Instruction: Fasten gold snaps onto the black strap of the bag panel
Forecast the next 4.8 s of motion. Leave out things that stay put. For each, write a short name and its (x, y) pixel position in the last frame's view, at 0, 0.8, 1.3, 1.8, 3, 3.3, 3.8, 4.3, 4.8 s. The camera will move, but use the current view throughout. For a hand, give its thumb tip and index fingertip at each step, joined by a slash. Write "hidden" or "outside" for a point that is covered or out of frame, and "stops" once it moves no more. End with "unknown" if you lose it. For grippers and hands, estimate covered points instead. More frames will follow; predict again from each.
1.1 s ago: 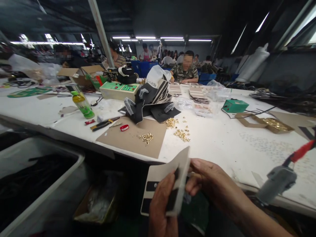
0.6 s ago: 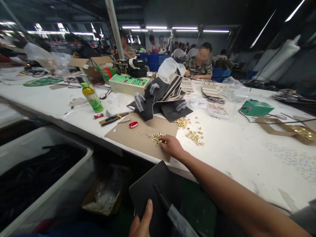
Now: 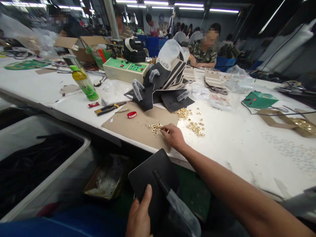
black and beige bag panel with straps: (156, 188) (205, 194) (238, 210) (278, 224) (236, 204) (221, 195) (220, 185) (221, 177) (222, 173)
gold metal snap fitting: (161, 129) (226, 196) (264, 210) (295, 224) hidden hidden hidden hidden hidden
left hand: (148, 184)/(150, 183) (215, 211)/(200, 195) outside/(229, 212) outside/(249, 213) (232, 167)/(218, 156) (220, 158)/(215, 150) (222, 159)/(221, 154) (220, 159)/(220, 152) (220, 159)/(219, 151)
right hand: (162, 131)/(160, 130) (231, 201)/(227, 202) (269, 218)/(263, 215) outside (235, 169)/(237, 175) (224, 160)/(224, 161) (227, 159)/(224, 156) outside (283, 150)/(279, 149)

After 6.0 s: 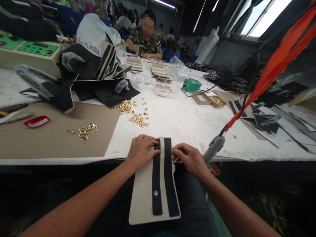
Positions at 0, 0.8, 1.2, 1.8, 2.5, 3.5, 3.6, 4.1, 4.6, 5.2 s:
gray electric screwdriver: (213, 149) (213, 149) (213, 149) (214, 150) (197, 130) (176, 126) (175, 126) (170, 127) (174, 124) (206, 145)
right hand: (174, 151)/(173, 154) (159, 147)/(159, 150) (158, 146)/(159, 147) (209, 158)/(216, 155) (179, 129)/(181, 123) (157, 128)/(161, 133) (156, 128)/(160, 135) (153, 130)/(158, 138) (157, 128)/(159, 133) (200, 147)/(200, 146)

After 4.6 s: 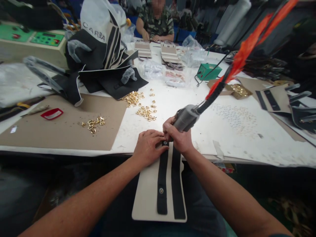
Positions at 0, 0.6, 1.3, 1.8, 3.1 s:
black and beige bag panel with straps: (159, 180) (161, 177) (164, 175) (168, 168) (175, 202)
gray electric screwdriver: (184, 120) (235, 151) (253, 166) stops
left hand: (167, 148)/(166, 141) (165, 145)/(162, 138) (164, 153)/(158, 145) (168, 170)/(160, 156) (176, 188)/(174, 169)
right hand: (163, 125)/(166, 131) (215, 148)/(214, 146) (180, 164)/(175, 163) (158, 234)/(155, 216) (178, 178)/(172, 173)

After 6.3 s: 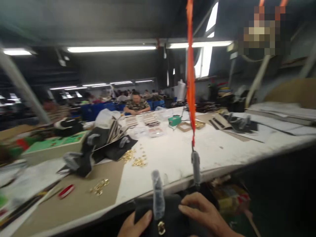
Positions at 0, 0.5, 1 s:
black and beige bag panel with straps: (163, 217) (188, 202) (244, 106)
right hand: outside/(183, 208) (210, 197)/(204, 199) (259, 114)/(250, 115)

